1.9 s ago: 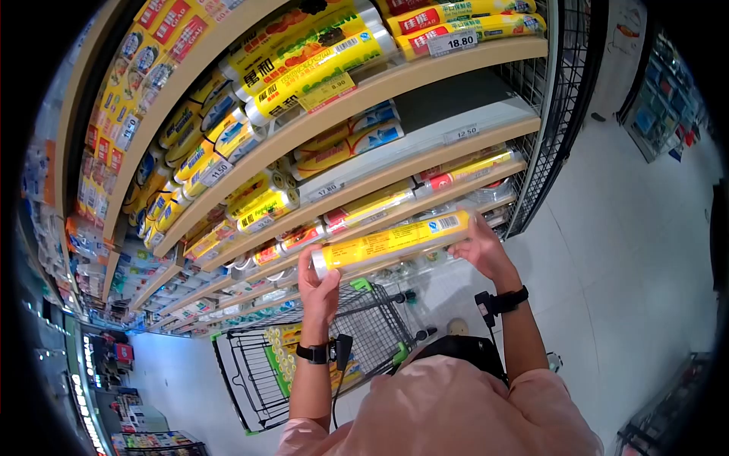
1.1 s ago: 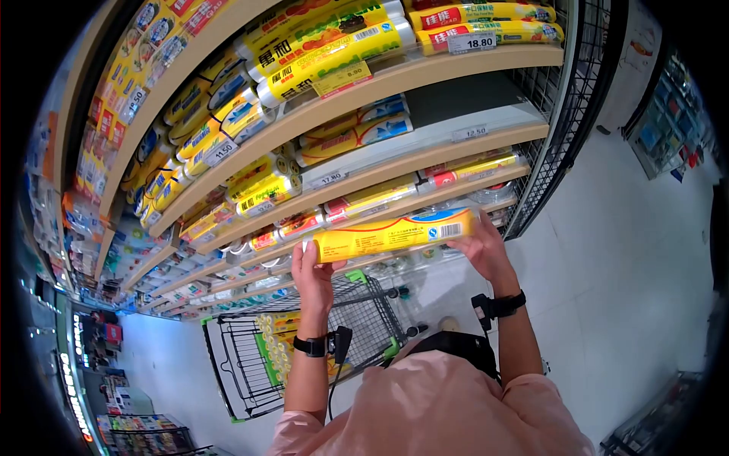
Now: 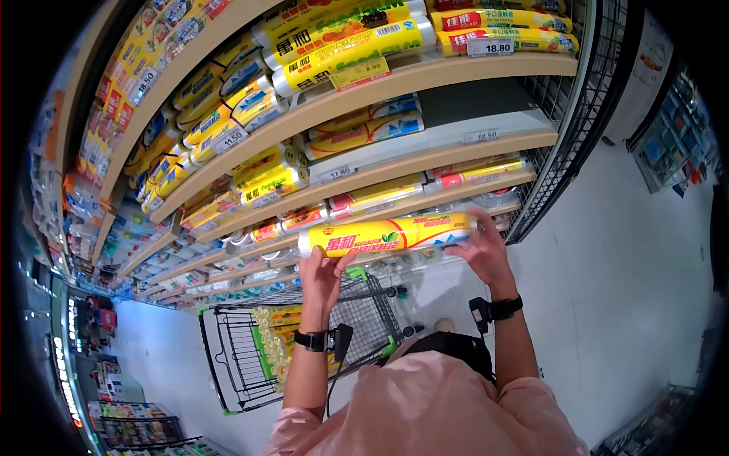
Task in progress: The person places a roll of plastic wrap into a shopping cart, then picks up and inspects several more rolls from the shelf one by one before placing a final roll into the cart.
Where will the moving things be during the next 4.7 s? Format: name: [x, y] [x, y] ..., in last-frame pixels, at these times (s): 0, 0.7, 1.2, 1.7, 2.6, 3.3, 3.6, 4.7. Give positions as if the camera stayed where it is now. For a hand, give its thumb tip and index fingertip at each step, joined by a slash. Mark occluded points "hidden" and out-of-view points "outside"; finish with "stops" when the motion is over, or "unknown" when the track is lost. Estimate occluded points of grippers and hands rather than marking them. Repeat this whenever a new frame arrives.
yellow plastic wrap roll: [387, 236] [404, 245] [407, 248] [364, 260] [286, 312] [240, 332] [258, 327] [271, 341]
left hand: [313, 247]/[327, 233] [370, 270]/[350, 234] [368, 273]/[346, 239] [315, 287]/[303, 267] [254, 332]/[241, 300] [253, 335]/[241, 322] [264, 327]/[256, 325] [280, 344]/[276, 337]
right hand: [473, 234]/[468, 212] [469, 233]/[461, 220] [471, 239]/[464, 230] [446, 235]/[437, 226] [362, 286]/[354, 286] [336, 311]/[340, 304] [343, 317]/[346, 314] [345, 322]/[347, 322]

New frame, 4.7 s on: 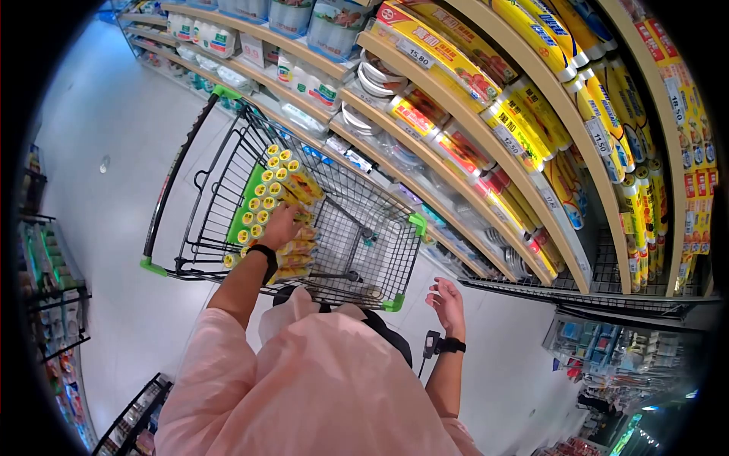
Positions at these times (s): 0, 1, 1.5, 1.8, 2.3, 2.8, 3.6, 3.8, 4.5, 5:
yellow plastic wrap roll: [301, 215] [323, 207] hidden hidden hidden hidden hidden hidden hidden hidden
yellow plastic wrap roll: [566, 198] [566, 198] [566, 198] [566, 198] [566, 198] [565, 197] [593, 237] [593, 254] [543, 277] [519, 289]
left hand: [300, 224]/[299, 211] [368, 219]/[365, 224] [431, 237]/[431, 231] [470, 222]/[466, 227] [509, 239]/[506, 236] [493, 251]/[488, 241] [509, 258]/[506, 255] [524, 255]/[520, 253] [542, 255]/[537, 253] [525, 282]/[524, 262]
right hand: [441, 283]/[435, 281] [457, 285]/[448, 289] [480, 297]/[475, 295] [517, 294]/[512, 292] [591, 251]/[600, 245] [572, 225]/[579, 215] [603, 253]/[597, 246] [599, 276]/[595, 269] [556, 305]/[560, 291] [536, 304]/[530, 297]

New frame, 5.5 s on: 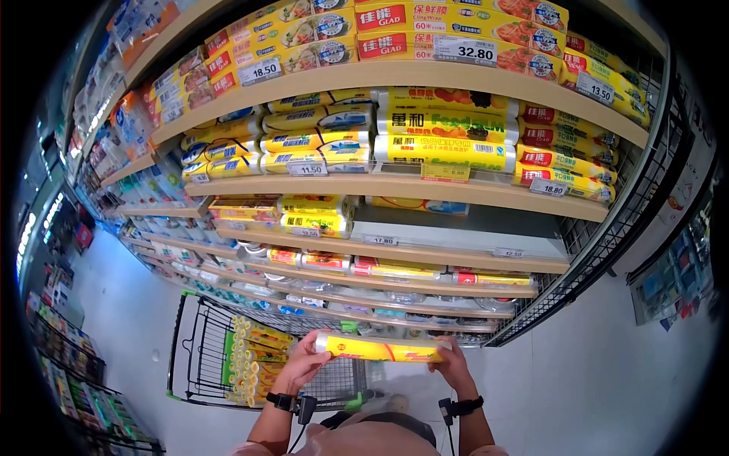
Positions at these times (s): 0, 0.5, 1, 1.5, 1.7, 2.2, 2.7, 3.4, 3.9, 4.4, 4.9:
yellow plastic wrap roll: [380, 349] [374, 353] [307, 349] [252, 325] [233, 314] [221, 307] [218, 310] [218, 315] [228, 319] [228, 331] [253, 347]
left hand: [330, 354]/[329, 331] [321, 355]/[323, 334] [259, 337]/[266, 330] [221, 317]/[226, 311] [208, 314]/[212, 300] [200, 318]/[198, 289] [192, 324]/[191, 291] [201, 331]/[189, 297] [206, 320]/[209, 305] [219, 334]/[219, 328] [259, 357]/[252, 346]
right hand: [439, 347]/[436, 341] [435, 350]/[428, 350] [369, 354]/[367, 348] [312, 331]/[310, 326] [300, 318]/[301, 307] [308, 306]/[302, 297] [310, 310]/[300, 304] [306, 315]/[298, 308] [307, 323]/[310, 313] [292, 340]/[295, 338] [319, 366]/[321, 365]

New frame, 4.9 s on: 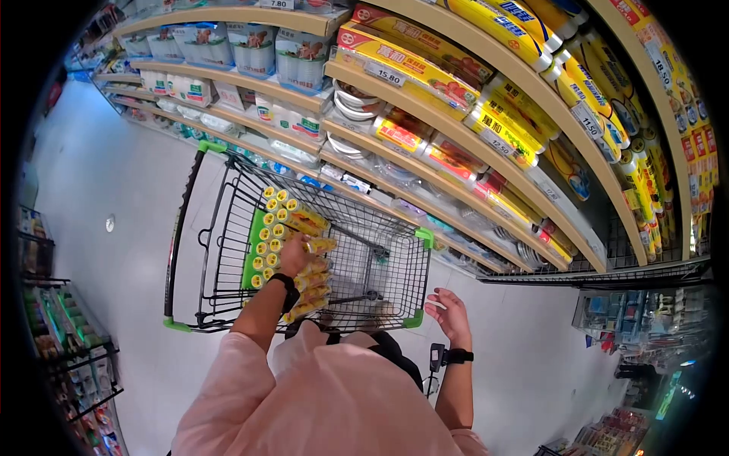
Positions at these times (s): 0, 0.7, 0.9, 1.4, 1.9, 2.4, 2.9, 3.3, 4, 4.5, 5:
yellow plastic wrap roll: [568, 170] [568, 170] [568, 170] [568, 170] [568, 170] [568, 170] [568, 170] [568, 170] [568, 175] [603, 206] [609, 250]
left hand: [317, 258]/[305, 241] [304, 243]/[305, 229] [300, 241]/[303, 227] [303, 244]/[305, 227] [371, 257]/[369, 252] [475, 256]/[475, 256] [515, 259]/[513, 253] [521, 270]/[518, 253] [510, 277]/[505, 262] [525, 274]/[521, 262] [559, 247]/[547, 229]

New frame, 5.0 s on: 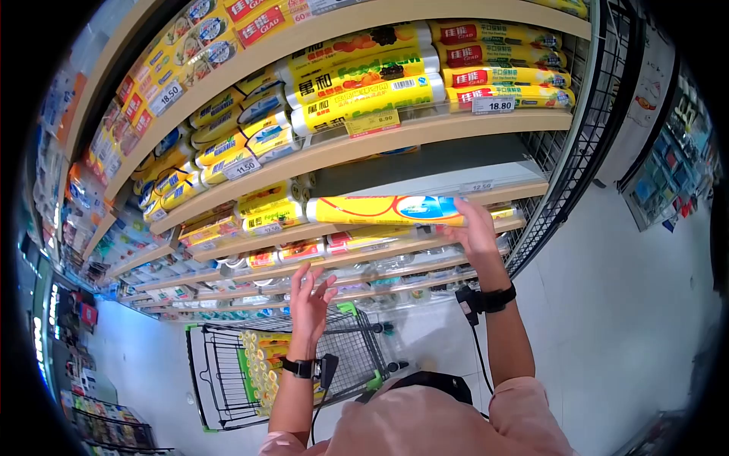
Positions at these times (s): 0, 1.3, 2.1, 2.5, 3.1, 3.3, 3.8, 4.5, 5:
yellow plastic wrap roll: [386, 210] [375, 262] [375, 271] [380, 276] [379, 295] [376, 302] [298, 317] [268, 333] [256, 356]
left hand: [306, 275]/[308, 263] [296, 281]/[290, 254] [298, 290]/[299, 269] [312, 309]/[300, 279] [339, 336]/[320, 291] [341, 345]/[321, 297] [252, 344]/[227, 312] [202, 357]/[190, 332] [233, 364]/[228, 357]
right hand: [457, 198]/[453, 208] [455, 245]/[447, 233] [459, 259]/[453, 234] [458, 254]/[451, 240] [444, 269]/[431, 266] [415, 282]/[403, 279] [339, 324]/[333, 314] [301, 335]/[301, 330] [327, 346]/[331, 338]

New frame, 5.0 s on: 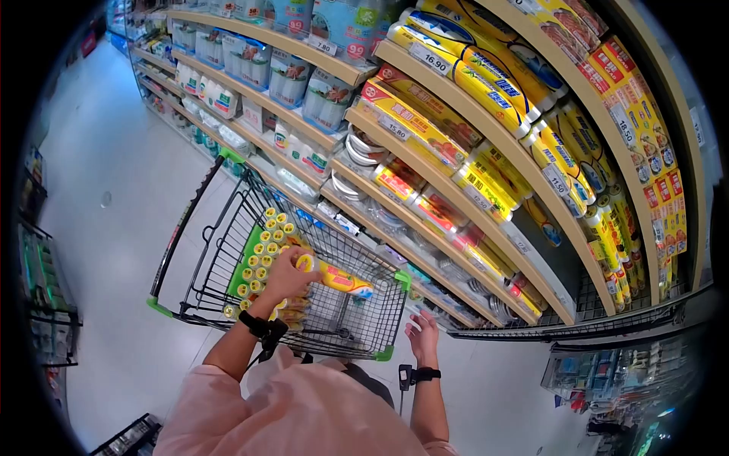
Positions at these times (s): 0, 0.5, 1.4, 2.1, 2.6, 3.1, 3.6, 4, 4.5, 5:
yellow plastic wrap roll: [336, 277] [304, 271] [302, 276] stops
left hand: [321, 276]/[309, 257] [301, 279]/[288, 265] [334, 299]/[327, 305] [439, 354]/[439, 349] [452, 329]/[452, 327] [459, 289]/[460, 289] [483, 283]/[484, 281] [477, 285]/[478, 283] [470, 285]/[470, 282] [468, 291]/[468, 287]
right hand: [420, 318]/[421, 312] [415, 335]/[414, 331] [413, 346]/[406, 346] [466, 393]/[464, 390] [512, 356]/[512, 352] [550, 302]/[553, 293] [558, 253]/[561, 242] [548, 247]/[555, 227] [547, 254]/[550, 237] [548, 260]/[558, 250]

